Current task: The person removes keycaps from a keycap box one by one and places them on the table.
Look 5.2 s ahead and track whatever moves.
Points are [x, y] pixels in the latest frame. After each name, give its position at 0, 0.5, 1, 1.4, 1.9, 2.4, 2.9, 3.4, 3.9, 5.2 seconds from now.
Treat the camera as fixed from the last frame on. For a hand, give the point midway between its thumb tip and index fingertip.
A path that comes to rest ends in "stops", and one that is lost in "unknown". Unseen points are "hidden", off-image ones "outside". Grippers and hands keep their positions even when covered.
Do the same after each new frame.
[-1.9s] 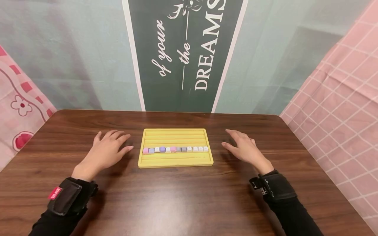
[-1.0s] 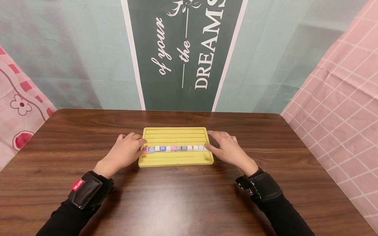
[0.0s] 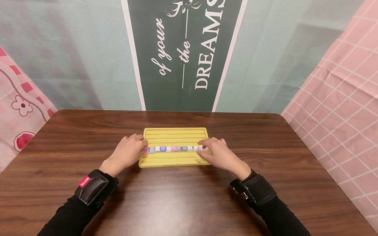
pink keycap: [147, 150] [146, 150] [144, 153] [145, 160] [144, 168] [143, 169] [143, 169] [143, 169] hidden [141, 169]
left hand: [148, 153] [146, 153] [145, 155] [145, 164] [144, 172] [143, 171] [143, 170] [142, 170] [149, 170] [155, 153]
right hand: [201, 150] [201, 152] [199, 152] [197, 153] [194, 157] [191, 160] [189, 162] [189, 162] [190, 162] [193, 154]

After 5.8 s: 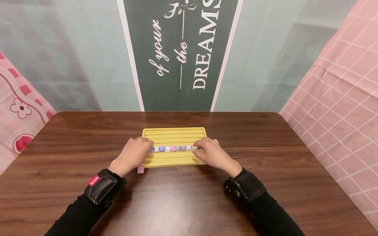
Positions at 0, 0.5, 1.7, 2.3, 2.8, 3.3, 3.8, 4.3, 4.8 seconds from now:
light blue keycap: [152, 150] [152, 150] [152, 150] [152, 150] [152, 149] [152, 149] [151, 150] [151, 151] [151, 161]
left hand: [153, 153] [152, 153] [153, 153] [151, 152] [153, 152] [152, 151] [151, 152] [152, 155] [152, 164]
right hand: [196, 152] [197, 151] [198, 148] [196, 148] [194, 152] [192, 157] [192, 157] [190, 158] [189, 160]

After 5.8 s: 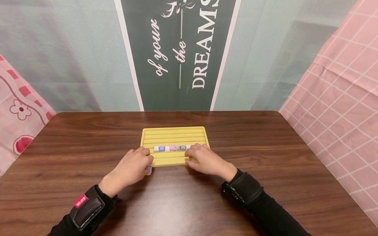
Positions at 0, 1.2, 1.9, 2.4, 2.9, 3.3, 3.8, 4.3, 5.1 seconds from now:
left hand: [150, 173] [149, 173] [150, 159] [147, 154] [145, 153] [144, 155] stops
right hand: [188, 162] [188, 163] [189, 160] [184, 157] [180, 157] [179, 157] [177, 157] [175, 156] [169, 149]

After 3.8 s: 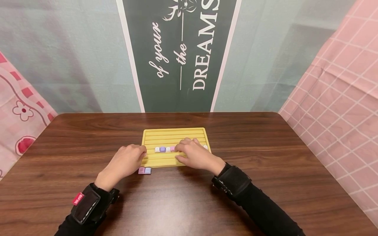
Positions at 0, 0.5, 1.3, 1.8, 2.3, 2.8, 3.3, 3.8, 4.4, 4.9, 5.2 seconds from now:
white keycap: [157, 149] [157, 149] [157, 149] [157, 149] [157, 149] [157, 150] [158, 150] [157, 150] [157, 150] [156, 154] [155, 161]
right hand: [178, 157] [176, 156] [170, 150] [165, 151] [162, 151] [162, 152] [163, 152] [162, 152] [161, 152] [159, 157] [158, 163]

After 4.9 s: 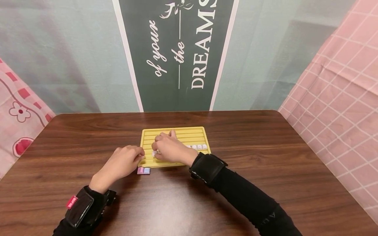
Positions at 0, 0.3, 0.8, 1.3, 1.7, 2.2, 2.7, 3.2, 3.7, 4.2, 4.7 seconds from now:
white keycap: [154, 154] [153, 161] [152, 168] stops
left hand: [144, 158] [146, 159] [149, 164] [150, 167] [150, 166] [150, 167] [150, 166] [148, 165] [150, 165] stops
right hand: [157, 157] [157, 163] [157, 171] [156, 174] [157, 174] [156, 173] [157, 172] [163, 165] [171, 157] [178, 153] [181, 151]

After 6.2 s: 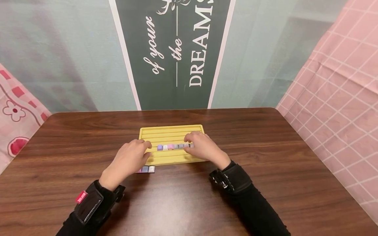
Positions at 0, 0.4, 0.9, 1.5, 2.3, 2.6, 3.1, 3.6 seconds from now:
purple keycap: [160, 147] [160, 147] [162, 147] [162, 147] [162, 148] [162, 148] [162, 152] [163, 162]
left hand: [152, 153] [161, 148] [161, 146] [160, 147] [161, 147] [162, 147] [160, 151] [161, 162]

